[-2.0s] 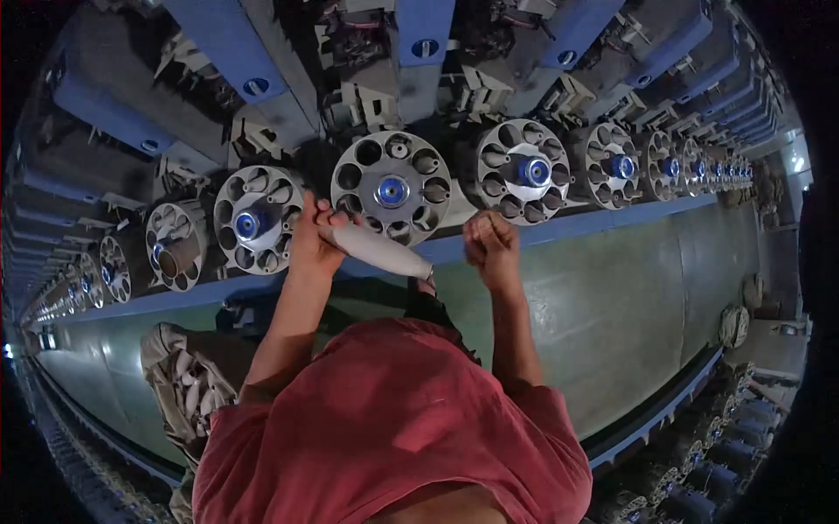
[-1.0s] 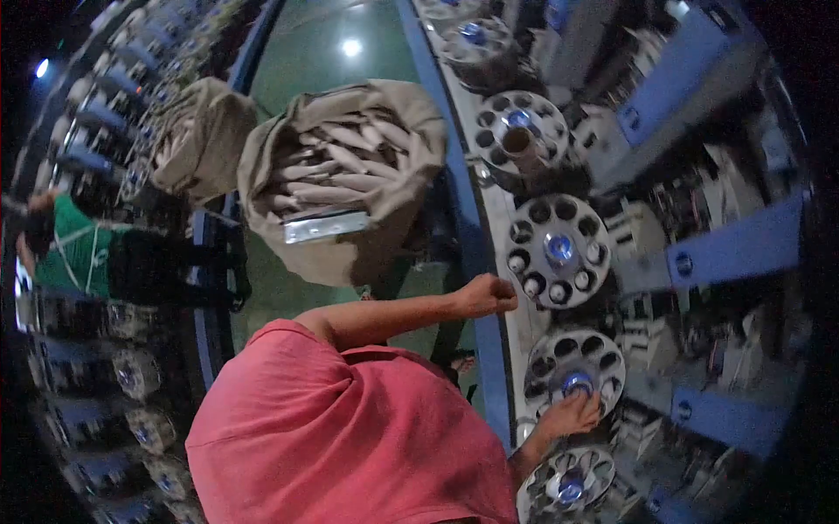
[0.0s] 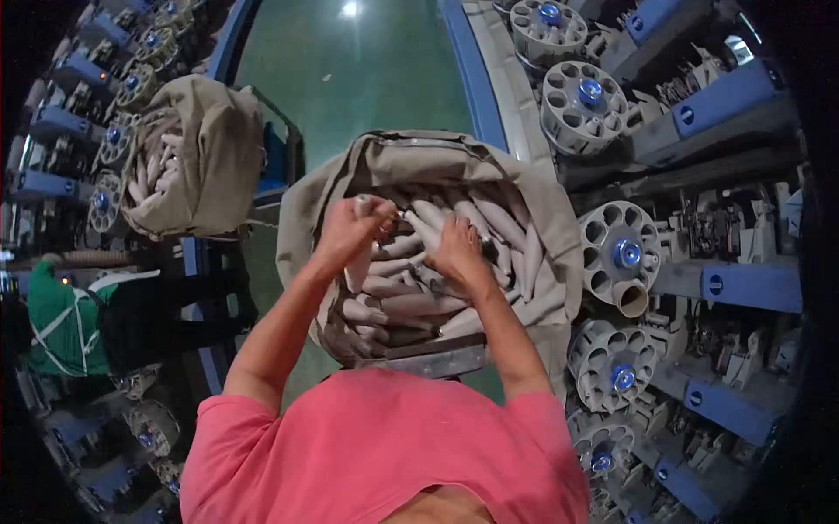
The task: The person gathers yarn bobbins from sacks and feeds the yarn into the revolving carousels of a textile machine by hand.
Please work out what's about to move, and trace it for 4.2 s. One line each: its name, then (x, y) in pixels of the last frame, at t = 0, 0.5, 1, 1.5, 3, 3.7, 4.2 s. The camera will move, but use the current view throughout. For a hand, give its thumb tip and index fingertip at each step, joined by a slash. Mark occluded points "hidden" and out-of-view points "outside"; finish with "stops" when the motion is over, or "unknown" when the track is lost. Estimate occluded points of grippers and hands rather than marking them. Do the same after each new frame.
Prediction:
bunch of white yarn bobbins: (359, 249) (330, 215) (343, 135) (383, 124) (466, 210) (558, 460) (573, 480)
left hand: (387, 212)/(389, 215) (288, 146)/(318, 163) (341, 84)/(344, 90) (364, 78)/(373, 86) (465, 158)/(480, 152) (579, 447)/(591, 435) (570, 479)/(582, 476)
right hand: (436, 254)/(450, 218) (507, 167)/(504, 156) (396, 109)/(391, 79) (444, 116)/(453, 84) (534, 284)/(529, 290) (539, 487)/(535, 485) (565, 499)/(562, 495)

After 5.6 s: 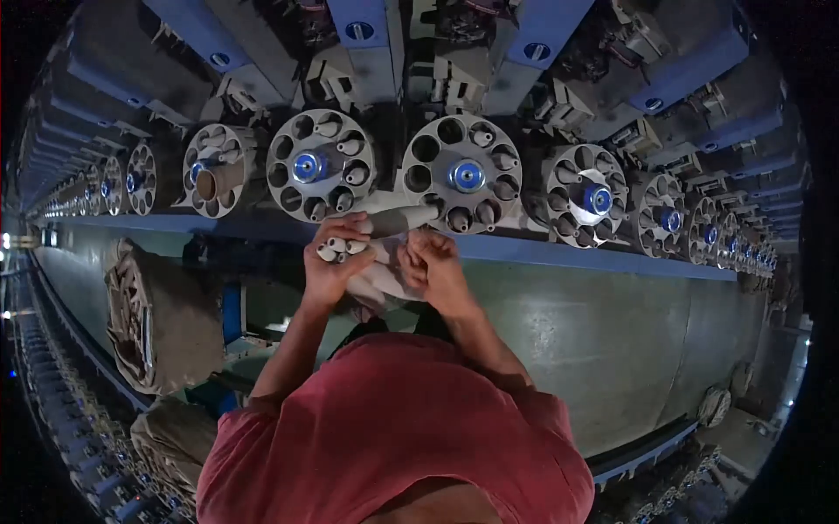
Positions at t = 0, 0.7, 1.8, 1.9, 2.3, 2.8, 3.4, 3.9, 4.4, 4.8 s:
bunch of white yarn bobbins: (378, 249) (348, 236) (324, 205) (314, 204) (360, 172) (319, 249) (213, 282) (207, 234) (210, 236) (212, 224)
left hand: (370, 257)/(361, 243) (292, 210)/(298, 196) (288, 168)/(290, 166) (261, 178)/(268, 178) (331, 143)/(331, 151) (316, 215)/(321, 226) (188, 238)/(202, 247) (163, 203)/(179, 205) (180, 208)/(197, 204) (212, 201)/(217, 184)
right hand: (422, 236)/(427, 251) (507, 150)/(502, 156) (372, 204)/(379, 197) (409, 175)/(412, 185) (489, 143)/(482, 150) (490, 157)/(480, 150) (453, 164)/(472, 159) (263, 242)/(272, 249) (344, 237)/(348, 231) (266, 225)/(266, 248)

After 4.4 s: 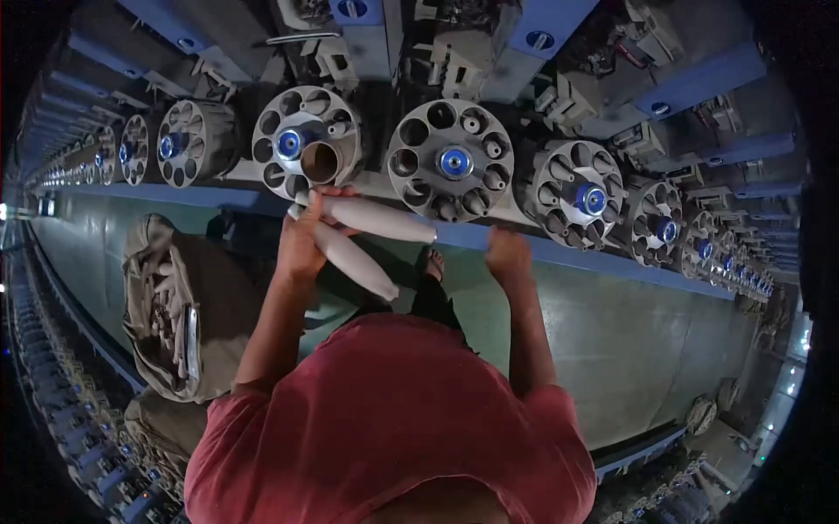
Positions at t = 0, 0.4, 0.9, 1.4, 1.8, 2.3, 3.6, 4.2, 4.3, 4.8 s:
bunch of white yarn bobbins: (362, 237) (362, 220) (305, 199) (391, 162) hidden hidden hidden hidden hidden hidden
brown cardboard cone: (320, 161) (320, 161) (320, 161) (320, 161) (320, 161) (276, 89) (270, 103) stops
bunch of white yarn bobbins: hidden hidden hidden hidden hidden hidden (132, 305) (107, 342) (101, 359) (95, 319)
left hand: (312, 193)/(337, 190) (369, 190)/(369, 168) (226, 159)/(247, 171) (405, 148)/(407, 153) (325, 245)/(333, 257) (238, 341)/(249, 343) (134, 309)/(130, 307) (93, 345)/(95, 332) (88, 370)/(86, 360) (87, 310)/(87, 314)
right hand: (485, 243)/(487, 237) (507, 245)/(487, 266) (478, 208)/(470, 218) (507, 161)/(507, 156) (410, 116)/(408, 82) (255, 89)/(264, 46) (123, 266)/(121, 268) (104, 283)/(99, 283) (114, 272)/(111, 273) (91, 322)/(92, 310)

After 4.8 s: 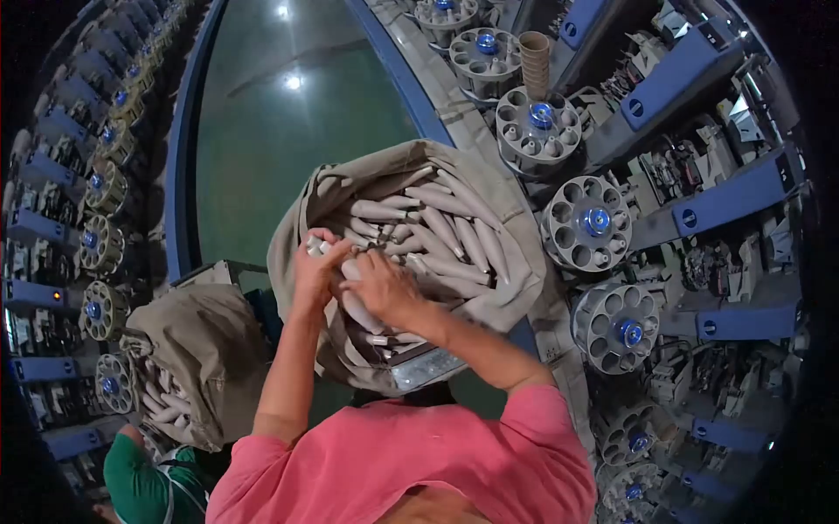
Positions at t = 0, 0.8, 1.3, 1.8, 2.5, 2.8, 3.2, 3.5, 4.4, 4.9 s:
bunch of white yarn bobbins: (354, 288) (370, 254) (381, 307) (273, 270) (400, 417) (491, 458) (576, 492) (617, 484) stops
left hand: (346, 244)/(332, 239) (355, 222)/(349, 212) (330, 281)/(334, 269) (226, 289)/(218, 276) (384, 416)/(385, 402) (510, 456)/(518, 445) (587, 473)/(594, 466) (629, 470)/(633, 460) (626, 475)/(630, 469) (626, 473)/(630, 466)
right hand: (344, 285)/(361, 264) (463, 208)/(464, 199) (646, 284)/(603, 241) (496, 270)/(500, 256) (667, 475)/(670, 431) (520, 450)/(528, 442) (617, 522)/(613, 520) (618, 509)/(613, 510) (630, 481)/(627, 474) (654, 517)/(655, 514)

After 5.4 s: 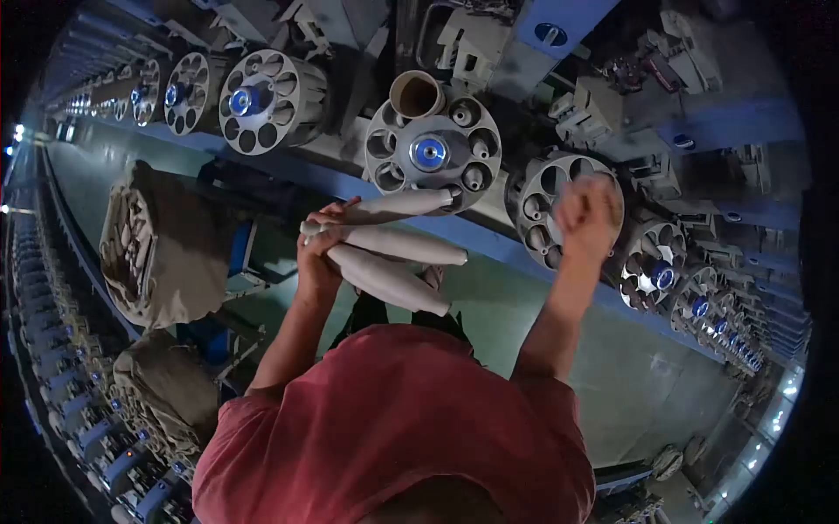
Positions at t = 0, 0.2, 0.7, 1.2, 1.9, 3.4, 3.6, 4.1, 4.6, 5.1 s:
bunch of white yarn bobbins: (388, 246) (383, 255) (396, 247) (321, 267) (372, 260) (257, 277) (258, 273) (262, 229) (307, 183) (278, 184)
left hand: (336, 234)/(334, 223) (309, 242)/(314, 229) (394, 240)/(383, 221) (261, 245)/(265, 239) (360, 227)/(348, 224) (223, 233)/(231, 242) (214, 231)/(232, 239) (208, 179)/(231, 186) (282, 154)/(294, 145) (218, 133)/(245, 126)
right hand: (598, 183)/(584, 181) (421, 229)/(419, 217) (542, 175)/(533, 197) (438, 202)/(440, 224) (443, 268)/(451, 269) (391, 182)/(367, 195) (386, 183)/(371, 202) (313, 229)/(324, 233) (368, 182)/(366, 197) (311, 213)/(325, 217)

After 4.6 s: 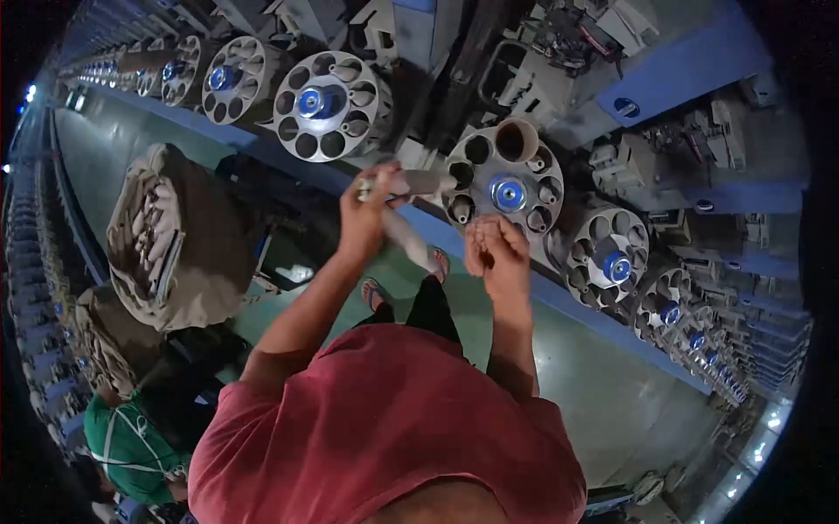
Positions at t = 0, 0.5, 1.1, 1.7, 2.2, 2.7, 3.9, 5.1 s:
bunch of white yarn bobbins: (404, 210) (378, 207) (414, 193) (432, 170) hidden hidden hidden hidden
bunch of white yarn bobbins: hidden hidden hidden hidden hidden hidden (130, 213) (89, 237)
left hand: (383, 175)/(391, 166) (313, 136)/(347, 136) (321, 141)/(345, 151) (347, 116)/(374, 133) (567, 261)/(559, 275) (316, 229)/(316, 220) (131, 211)/(131, 203) (84, 224)/(87, 222)
right hand: (490, 225)/(482, 238) (420, 244)/(423, 247) (538, 226)/(536, 231) (558, 194)/(549, 196) (623, 266)/(618, 267) (534, 198)/(535, 181) (130, 198)/(130, 195) (101, 203)/(98, 199)

